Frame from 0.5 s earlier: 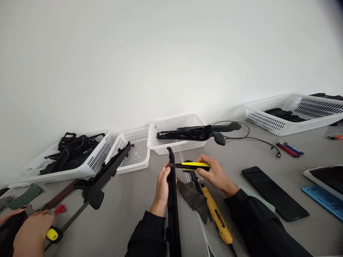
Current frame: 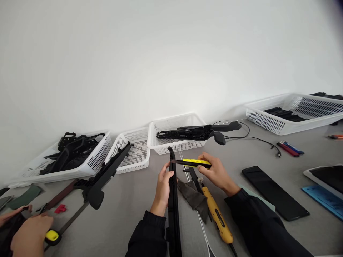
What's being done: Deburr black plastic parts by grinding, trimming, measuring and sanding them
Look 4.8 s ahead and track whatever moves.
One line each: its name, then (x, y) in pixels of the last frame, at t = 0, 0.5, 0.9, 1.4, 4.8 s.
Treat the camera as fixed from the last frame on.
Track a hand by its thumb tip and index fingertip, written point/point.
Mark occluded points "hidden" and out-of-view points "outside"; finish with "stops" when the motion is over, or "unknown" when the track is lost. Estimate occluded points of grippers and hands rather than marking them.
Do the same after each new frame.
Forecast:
left hand: (173, 170)/(171, 161) (173, 170)/(172, 162) (174, 170)/(173, 163) (176, 171)/(175, 163) (174, 170)/(177, 166)

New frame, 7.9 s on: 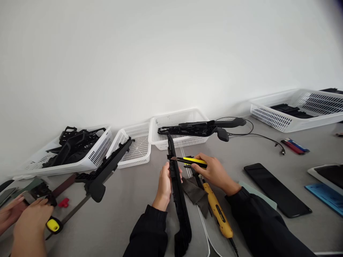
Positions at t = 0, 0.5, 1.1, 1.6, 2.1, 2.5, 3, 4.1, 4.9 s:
left hand: (169, 160)/(178, 168) (174, 163)/(178, 165) (172, 163)/(178, 166) (173, 163)/(178, 163) (174, 163)/(178, 163) (174, 163)/(178, 165) (173, 162)/(178, 167) (171, 161)/(175, 159) (175, 162)/(178, 164)

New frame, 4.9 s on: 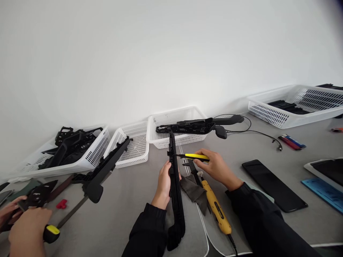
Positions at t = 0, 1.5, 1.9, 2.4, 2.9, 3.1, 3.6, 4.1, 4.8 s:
long black plastic part: (175, 186) (173, 179) (174, 179) (172, 179) (172, 179) (172, 175) (172, 169) stops
yellow and black utility knife: (194, 156) (195, 165) (193, 165) (193, 163) (193, 164) (192, 163) (193, 167) (192, 161) (193, 162)
left hand: (174, 161)/(177, 162) (168, 160)/(168, 159) (169, 160)/(167, 159) (168, 160)/(168, 161) (168, 160)/(169, 163) (168, 160)/(169, 164) (171, 158)/(176, 163) stops
right hand: (196, 160)/(195, 159) (198, 169)/(197, 168) (197, 169)/(195, 168) (197, 168)/(195, 166) (196, 167)/(195, 166) (195, 166)/(194, 165) (197, 170)/(195, 169) (195, 165)/(194, 165) (196, 166)/(194, 166)

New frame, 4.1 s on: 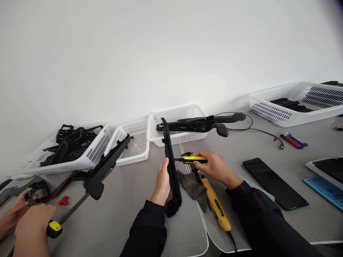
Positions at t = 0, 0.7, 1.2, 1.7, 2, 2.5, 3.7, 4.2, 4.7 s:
yellow and black utility knife: (192, 159) (193, 159) (189, 160) (191, 161) (191, 161) (190, 162) (192, 171) (192, 165) (192, 176)
left hand: (168, 156)/(174, 162) (167, 156)/(175, 160) (168, 156)/(172, 159) (169, 157)/(173, 160) (169, 157)/(173, 159) (168, 157)/(172, 159) (165, 155)/(170, 156) stops
right hand: (195, 163)/(194, 162) (196, 164)/(194, 163) (190, 165)/(192, 165) (189, 164)/(193, 166) (189, 165)/(194, 166) (190, 166)/(195, 168) (198, 174)/(196, 173) (196, 170)/(194, 169) (195, 179)/(196, 178)

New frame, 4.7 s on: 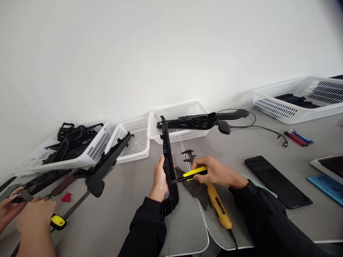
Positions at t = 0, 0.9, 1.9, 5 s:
long black plastic part: (169, 163) (169, 164) (171, 161) (170, 152)
yellow and black utility knife: (192, 173) (193, 160) (192, 159) (196, 157)
right hand: (196, 176)/(196, 176) (192, 163)/(196, 164) (191, 163)/(195, 165) (195, 160)/(199, 162)

